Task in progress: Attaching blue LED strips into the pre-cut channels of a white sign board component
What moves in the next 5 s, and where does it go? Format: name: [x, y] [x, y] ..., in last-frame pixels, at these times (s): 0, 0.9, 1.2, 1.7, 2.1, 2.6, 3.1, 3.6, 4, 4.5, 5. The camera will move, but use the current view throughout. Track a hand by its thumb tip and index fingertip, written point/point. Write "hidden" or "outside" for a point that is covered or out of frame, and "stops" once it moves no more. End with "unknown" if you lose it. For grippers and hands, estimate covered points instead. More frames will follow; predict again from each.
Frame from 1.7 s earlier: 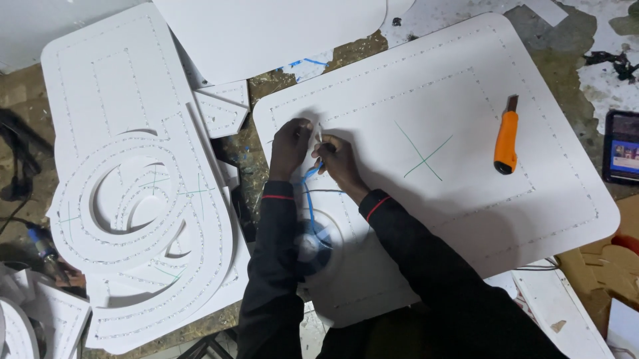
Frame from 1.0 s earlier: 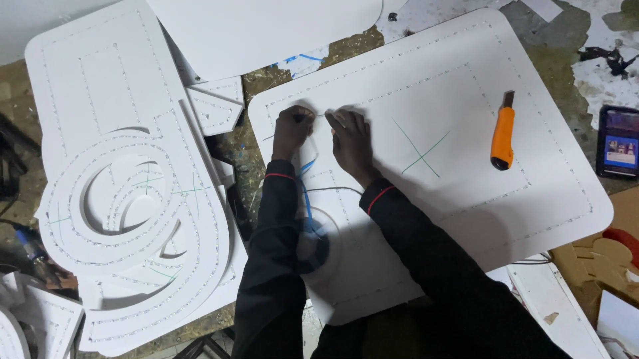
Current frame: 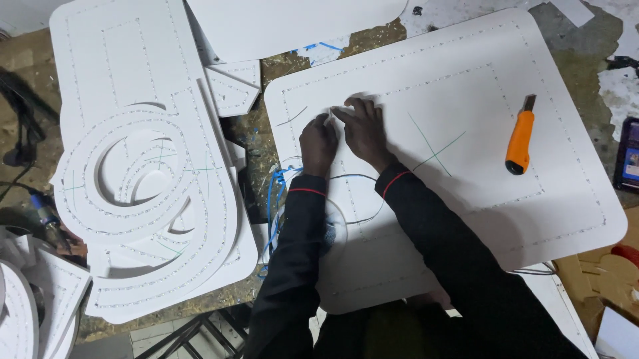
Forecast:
white LED strip with blue backing: [330, 117] [331, 112] [329, 111] [327, 113] [328, 113] [328, 116] [330, 123] [333, 132] [333, 132] [335, 137] [339, 148]
left hand: [329, 121]/[328, 114] [330, 119]/[328, 111] [344, 130]/[332, 114] [342, 128]/[331, 115] [343, 135]/[331, 118] [319, 112]/[322, 108] [327, 105]/[321, 100] [328, 112]/[319, 105] stops
right hand: [348, 125]/[333, 113] [327, 104]/[328, 106] [325, 103]/[327, 103] [324, 105]/[325, 107] [327, 108]/[325, 107] [324, 105]/[322, 104] [327, 136]/[331, 134] [324, 138]/[334, 130] [337, 138]/[334, 140] [333, 154]/[333, 136] [342, 167]/[335, 148]

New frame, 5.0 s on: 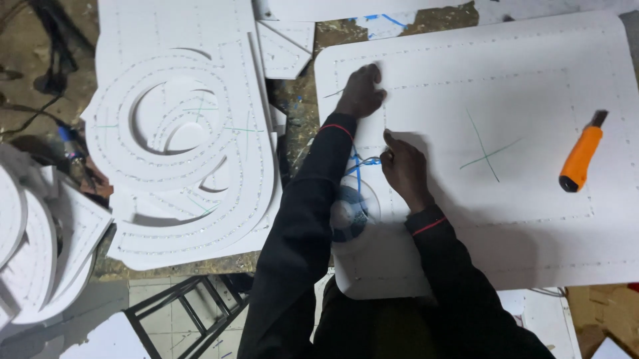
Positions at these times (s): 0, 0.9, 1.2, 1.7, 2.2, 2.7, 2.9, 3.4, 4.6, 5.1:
clear plastic reel of blue-backed LED strip: [345, 211] [345, 211] [345, 211] [337, 205] [375, 233] [514, 198] [529, 162] stops
white LED strip with blue backing: [386, 132] [383, 151] [381, 172] [430, 161] [453, 218] [410, 234] [422, 215] [392, 163] [386, 159] [408, 162]
left hand: [382, 93]/[377, 81] [384, 123]/[381, 85] [384, 121]/[381, 93] [339, 188]/[332, 157] [349, 225]/[347, 223] [450, 271]/[448, 260] [420, 235]/[422, 228] [372, 128]/[378, 124] [381, 135]/[385, 131] [378, 138]/[385, 137]
right hand: [389, 151]/[384, 130] [381, 171]/[385, 146] [378, 198]/[382, 166] [448, 194]/[447, 175] [444, 252]/[449, 221] [541, 219]/[542, 200] [540, 206]/[576, 190] [392, 174]/[400, 155] [391, 187]/[380, 182] [438, 195]/[430, 186]

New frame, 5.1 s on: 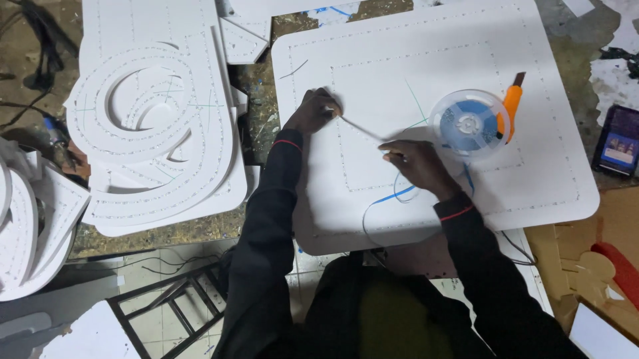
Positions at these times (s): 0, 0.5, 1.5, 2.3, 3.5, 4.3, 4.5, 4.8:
white LED strip with blue backing: [362, 131] [358, 118] [344, 112] stops
right hand: [387, 154]/[380, 148] [374, 122]/[371, 107] [349, 115]/[342, 113] [351, 109]/[352, 105] [354, 105]/[354, 105] [347, 107]/[354, 110] stops

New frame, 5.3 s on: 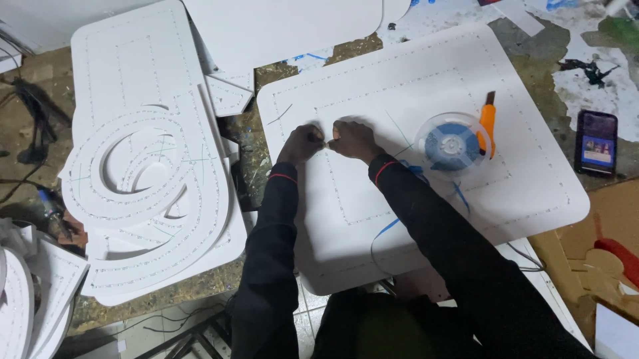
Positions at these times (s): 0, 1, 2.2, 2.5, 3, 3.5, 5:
white LED strip with blue backing: [327, 145] [331, 141] [332, 138] [338, 135] [390, 121] [405, 122] [354, 132]
right hand: [328, 143]/[335, 139] [340, 139]/[337, 136] [339, 136]/[338, 135] [350, 134]/[349, 134] [454, 103]/[459, 104] [535, 61]/[536, 60] [383, 121]/[381, 118]

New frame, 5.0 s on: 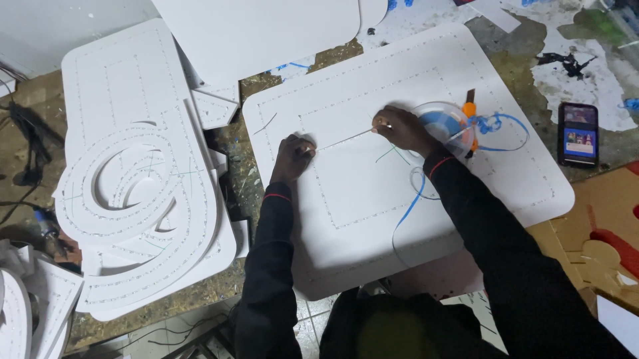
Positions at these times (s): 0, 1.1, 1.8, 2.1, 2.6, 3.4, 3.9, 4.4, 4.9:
white LED strip with blue backing: [346, 140] [343, 140] [343, 139] [343, 139] [344, 152] [326, 174] [322, 176] [342, 158] [348, 138]
right hand: [375, 127]/[373, 124] [369, 133]/[370, 136] [373, 128]/[378, 132] [374, 129]/[378, 130] [371, 157]/[373, 155] [340, 204]/[341, 205] [332, 206]/[331, 208] [370, 174]/[369, 174] [380, 128]/[380, 131]

